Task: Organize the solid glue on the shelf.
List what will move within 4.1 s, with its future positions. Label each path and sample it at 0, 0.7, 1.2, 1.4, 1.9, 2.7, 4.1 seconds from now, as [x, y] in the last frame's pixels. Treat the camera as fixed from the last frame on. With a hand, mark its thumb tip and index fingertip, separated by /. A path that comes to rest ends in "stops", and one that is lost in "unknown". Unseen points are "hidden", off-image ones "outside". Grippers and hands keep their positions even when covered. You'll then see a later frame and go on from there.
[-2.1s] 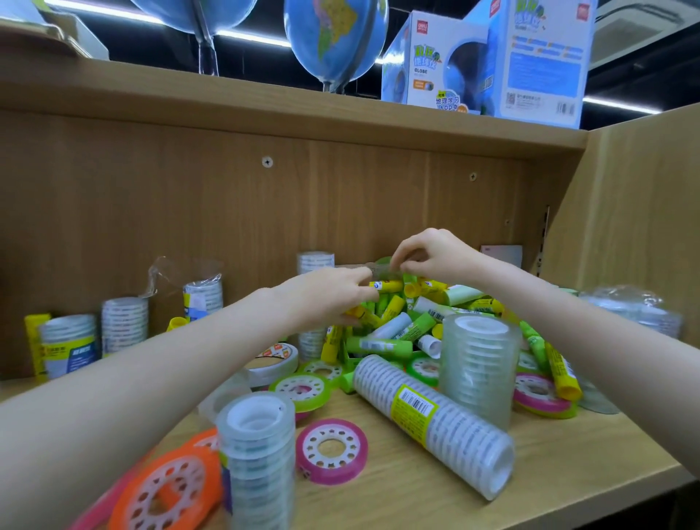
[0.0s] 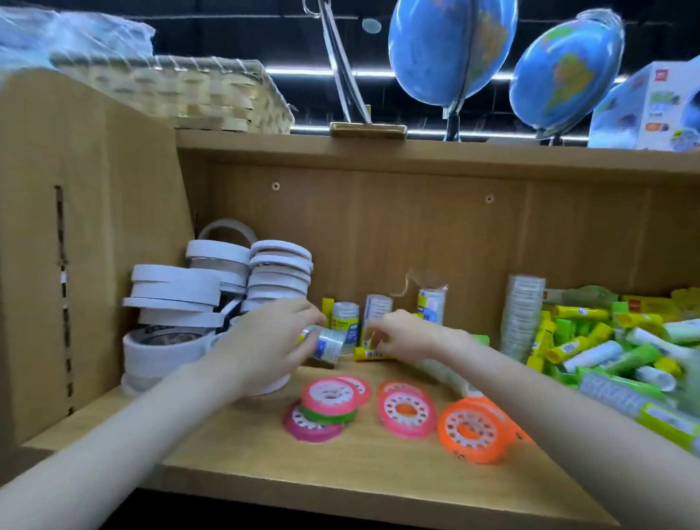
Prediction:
short clear tape stack with blue-yellow label: [325, 344] [324, 345] [315, 334] [317, 317] [335, 337] [334, 330] [334, 330]
bunch of yellow glue sticks: [372, 353] [340, 294] [342, 276] [381, 267] [435, 328] [592, 293] outside
long tape tube with yellow label: [645, 413] [645, 413] [645, 413] [645, 413] [645, 413] [645, 413] outside
left hand: [328, 328]/[330, 325] [305, 345]/[312, 321] [318, 321]/[319, 298] [330, 298]/[331, 279] [350, 312]/[360, 288] [464, 352]/[464, 329] outside
right hand: [376, 341]/[365, 337] [336, 303]/[338, 296] [334, 275]/[348, 272] [376, 261]/[383, 266] [423, 324]/[415, 311] [580, 283]/[585, 286] outside

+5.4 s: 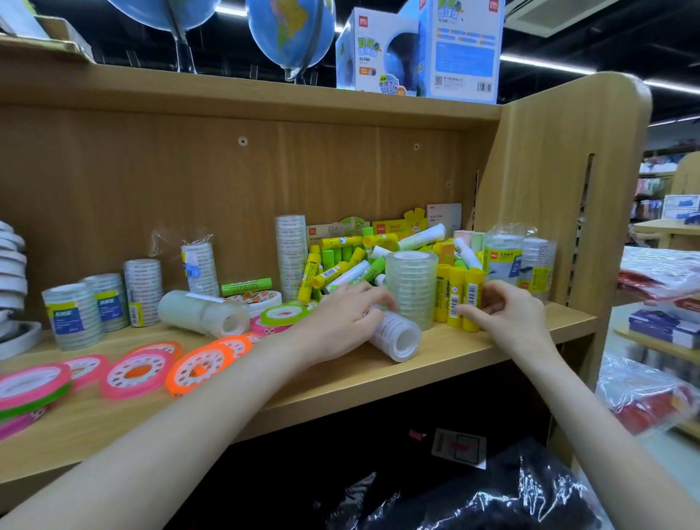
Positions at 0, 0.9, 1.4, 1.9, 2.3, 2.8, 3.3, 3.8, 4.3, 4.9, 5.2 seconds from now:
long tape tube with yellow label: [390, 331] [357, 277] [154, 247] [118, 279] stops
clear tape stack with green dots: [203, 314] [203, 314] [203, 314] [203, 314] [186, 290] [176, 290] [177, 281] stops
stack of pink, green and purple tape rolls: [24, 396] [24, 396] [24, 396] [68, 378] [70, 373] [96, 334] [115, 343] [85, 340] [45, 358] stops
orange tape roll: [200, 368] [200, 368] [200, 368] [200, 368] [200, 368] [200, 368] [197, 364] [165, 315] [153, 344] [119, 339] [119, 339]
lime green tape roll: [284, 315] [284, 315] [284, 315] [284, 315] [284, 315] [284, 315] [281, 316] [278, 318] [274, 320] [178, 343] [194, 340]
magenta tape roll: [311, 346] [311, 346] [311, 346] [311, 346] [311, 346] [311, 346] [311, 346] [305, 343] [299, 340] [236, 352] [236, 352]
left hand: [379, 309]/[397, 310] [252, 338]/[262, 325] [75, 346]/[80, 337] [104, 378]/[122, 337] [102, 383]/[122, 331] [117, 345]/[123, 301] [122, 355]/[132, 325] [73, 343]/[100, 322] [175, 380]/[197, 335] [163, 353]/[185, 305] [199, 360]/[219, 321]
right hand: [452, 304]/[468, 295] [349, 262]/[364, 228] [134, 205]/[168, 182] [163, 295]/[184, 271] [182, 248]/[200, 240] [162, 269]/[171, 233] [188, 393]/[177, 338] [135, 333]/[161, 310] [255, 363]/[259, 318] [208, 321]/[212, 301] [262, 308]/[248, 301]

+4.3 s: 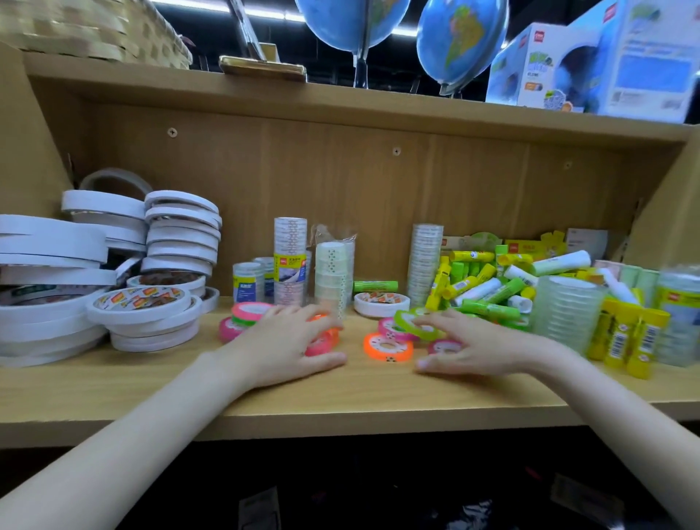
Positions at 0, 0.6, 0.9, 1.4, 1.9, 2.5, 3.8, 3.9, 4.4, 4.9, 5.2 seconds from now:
orange tape roll: [323, 326] [292, 316] stops
lime green tape roll: [416, 323] [337, 328] [346, 327] [339, 329] stops
magenta tape roll: [445, 348] [385, 348] stops
white double-sided tape roll: [381, 303] [381, 303] [378, 303] [366, 227] [166, 283] [160, 284] stops
green glue stick: [375, 286] [375, 286] [375, 286] [375, 286] [375, 286] [375, 286] [402, 297] [411, 296] [443, 293] [468, 290] [469, 292]
bunch of green glue sticks: hidden hidden hidden [468, 317] [468, 317] [468, 317] [485, 269] [481, 273] [486, 303] stops
left hand: [353, 362]/[351, 324] [346, 336]/[347, 296] [368, 348]/[369, 315] [299, 296]/[304, 286] [95, 327]/[70, 279] [237, 304]/[248, 294] [385, 304]/[392, 305] [391, 292]/[401, 296] [437, 289]/[446, 281] [470, 280]/[453, 287] [469, 286]/[461, 284]
right hand: [411, 362]/[403, 319] [365, 314]/[367, 296] [396, 310]/[380, 301] [384, 240]/[380, 236] [181, 280]/[170, 262] [416, 284]/[403, 282] [461, 280]/[471, 259] [461, 283]/[464, 266] [472, 295]/[469, 283] [476, 303]/[480, 274] [474, 306]/[486, 276]

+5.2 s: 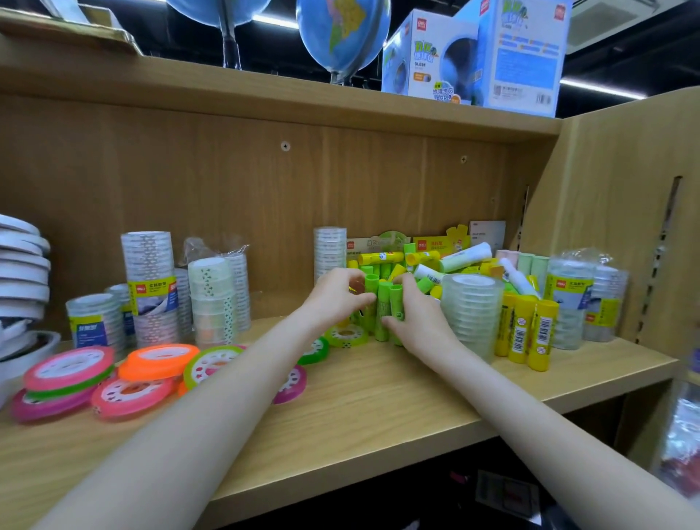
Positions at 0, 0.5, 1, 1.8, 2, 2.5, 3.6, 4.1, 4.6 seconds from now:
magenta tape roll: [290, 384] [290, 384] [278, 386] [267, 404] [272, 397] [276, 336] hidden [268, 337] [268, 337]
translucent lime tape roll: [346, 334] [346, 334] [337, 350] [283, 359] stops
small yellow glue stick: [344, 311] [347, 307] [345, 306] [301, 332] [309, 329] [345, 305] [418, 319] hidden hidden
wide clear tape stack: [470, 314] [470, 314] [470, 314] [470, 314] [470, 314] [470, 314] [470, 314] [479, 324] [411, 341]
left hand: [376, 293]/[369, 290] [359, 292]/[358, 283] [302, 369]/[306, 354] [266, 422]/[261, 404] [270, 412]/[272, 395] [281, 339]/[278, 344] [326, 326]/[338, 307] [432, 335]/[431, 308] [420, 352]/[390, 284]
right hand: [383, 314]/[393, 279] [384, 313]/[390, 266] [337, 355]/[331, 335] [339, 328]/[302, 315] [346, 332]/[321, 327] [343, 303]/[341, 294] [405, 294]/[410, 272] [471, 315]/[466, 283] [443, 276]/[435, 270]

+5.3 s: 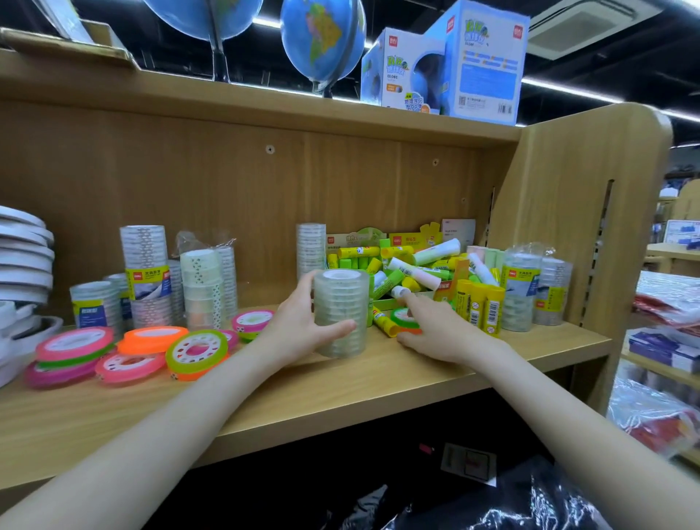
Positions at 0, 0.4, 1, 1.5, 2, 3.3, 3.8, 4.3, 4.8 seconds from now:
small yellow glue stick: [384, 322] [384, 322] [385, 322] [381, 291] [378, 294] [378, 294] hidden hidden hidden
wide clear tape stack: [340, 313] [330, 313] [330, 312] [329, 311] [328, 313] [333, 315] [401, 303] stops
green and orange tape roll pair: [406, 320] [406, 320] [406, 320] [406, 320] [398, 336] [394, 340] [441, 329] [293, 289] [257, 309]
left hand: [357, 321]/[333, 267] [344, 323]/[321, 270] [346, 319]/[324, 269] [348, 320]/[325, 268] [344, 326]/[321, 269] [332, 332]/[313, 276] [388, 317]/[378, 298] [229, 333]/[230, 312] [230, 322]/[234, 296]
right hand: [397, 332]/[397, 300] [396, 328]/[403, 313] [387, 330]/[380, 305] [374, 289]/[377, 267] [398, 339]/[383, 325] [382, 349]/[389, 336] [426, 339]/[436, 326] [279, 304]/[292, 289] [315, 313]/[309, 297]

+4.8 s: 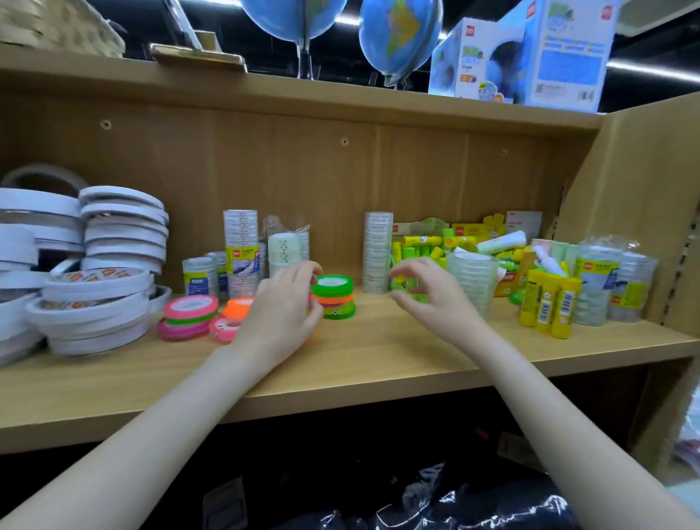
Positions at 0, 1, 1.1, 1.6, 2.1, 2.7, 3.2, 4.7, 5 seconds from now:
bunch of yellow glue sticks: [549, 303] [545, 287] [548, 265] [530, 241] [511, 285] [516, 280] [522, 256] stops
wide clear tape stack: [472, 283] [472, 283] [472, 283] [474, 287] [473, 289] [472, 289] [472, 289] [425, 291] [420, 288]
yellow glue stick: hidden hidden [563, 297] [563, 297] [563, 297] [563, 297] [563, 297] [472, 285] [469, 285]
left hand: [317, 297]/[318, 274] [459, 307]/[480, 252] [455, 309]/[474, 254] [487, 269]/[481, 260] [481, 283]/[478, 256] [482, 284]/[478, 256] [483, 284]/[477, 258] [440, 279]/[421, 265] [437, 277]/[416, 263]
right hand: [391, 293]/[385, 278] [515, 277]/[518, 267] [520, 253]/[524, 241] [503, 235]/[507, 222] [478, 271]/[482, 258] [479, 277]/[485, 255] [531, 260]/[531, 254] [468, 285]/[476, 279] [488, 277]/[493, 276]

